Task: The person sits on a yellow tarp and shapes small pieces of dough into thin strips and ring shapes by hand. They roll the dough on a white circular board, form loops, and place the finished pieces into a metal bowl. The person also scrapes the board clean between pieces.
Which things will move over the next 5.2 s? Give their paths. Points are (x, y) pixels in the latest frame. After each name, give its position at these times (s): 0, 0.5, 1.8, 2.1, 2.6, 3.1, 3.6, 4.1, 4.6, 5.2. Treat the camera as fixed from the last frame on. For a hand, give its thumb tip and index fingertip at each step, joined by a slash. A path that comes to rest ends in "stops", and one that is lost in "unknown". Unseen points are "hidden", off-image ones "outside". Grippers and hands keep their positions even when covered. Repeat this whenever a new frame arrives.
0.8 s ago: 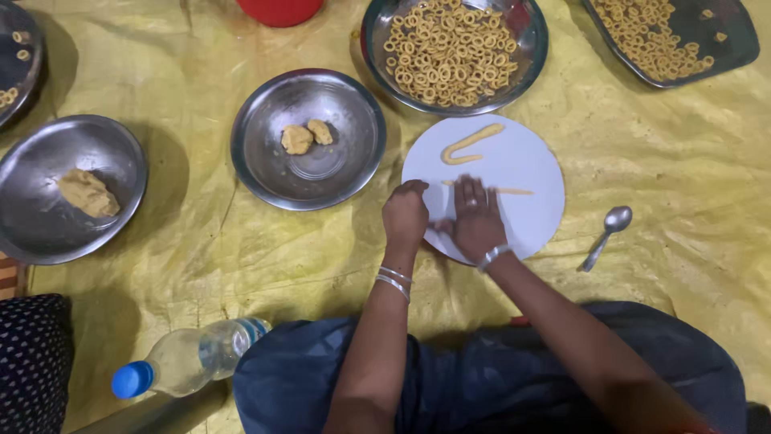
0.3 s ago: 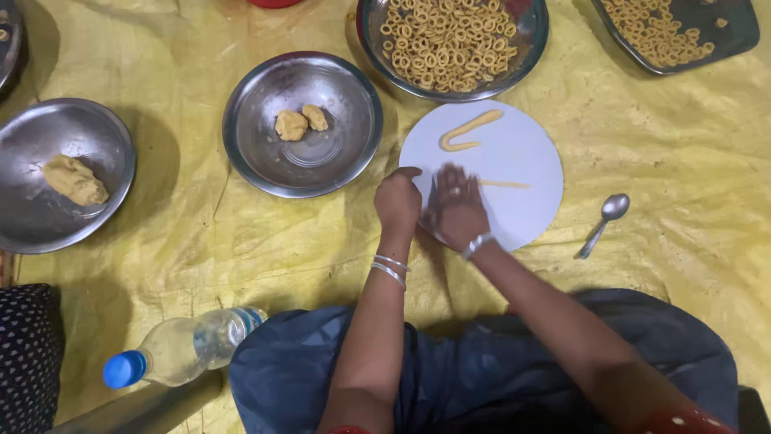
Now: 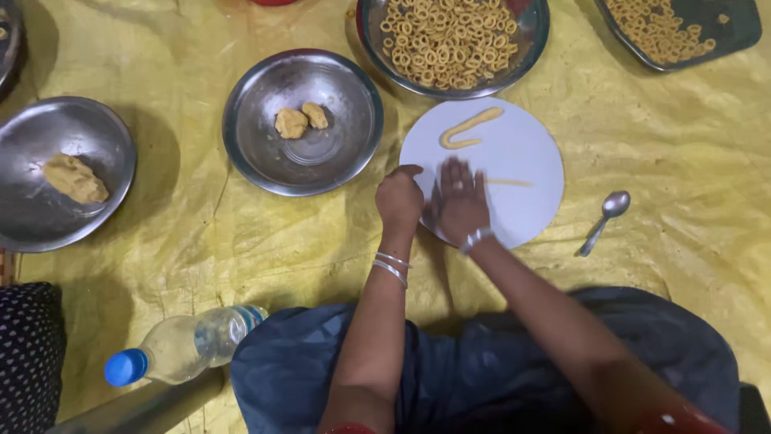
thin straight dough strip: (484, 181) (484, 194) (483, 178) (481, 202) (484, 182) (489, 175) (488, 182) (490, 175) (495, 191) (500, 195)
left hand: (408, 184)/(418, 172) (407, 184)/(419, 172) (406, 186)/(418, 173) (406, 186)/(417, 173) (406, 185)/(417, 172) (408, 184)/(419, 172) (414, 181)/(417, 170) (441, 201)/(435, 170) (443, 214)/(435, 185) (455, 214)/(448, 184)
right hand: (428, 209)/(444, 171) (445, 220)/(470, 180) (456, 199)/(487, 156) (464, 243)/(495, 201) (474, 206)/(502, 164) (487, 201)/(511, 159) (474, 222)/(504, 177) (487, 197)/(530, 147) (493, 190)/(534, 146) (494, 191)/(532, 150)

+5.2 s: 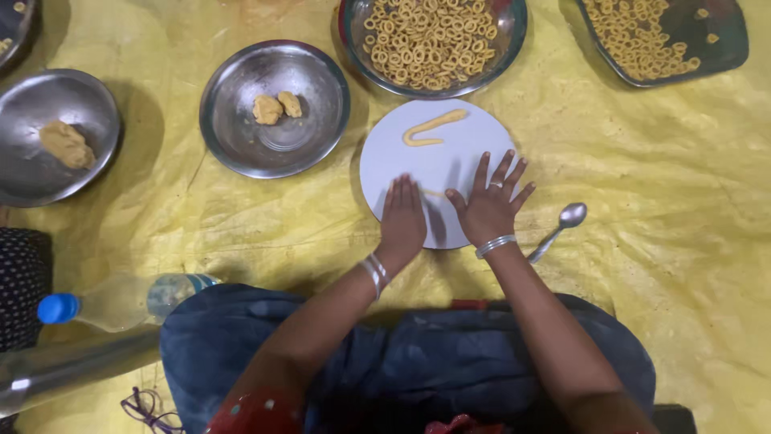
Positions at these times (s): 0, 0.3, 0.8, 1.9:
thin straight dough strip: (443, 195) (443, 198) (447, 186) (448, 239)
left hand: (413, 211)/(409, 180) (419, 212)/(409, 181) (416, 202)/(411, 166) (176, 374)/(175, 341)
right hand: (446, 192)/(489, 155) (446, 195)/(485, 160) (445, 195)/(487, 160) (635, 320)/(626, 331)

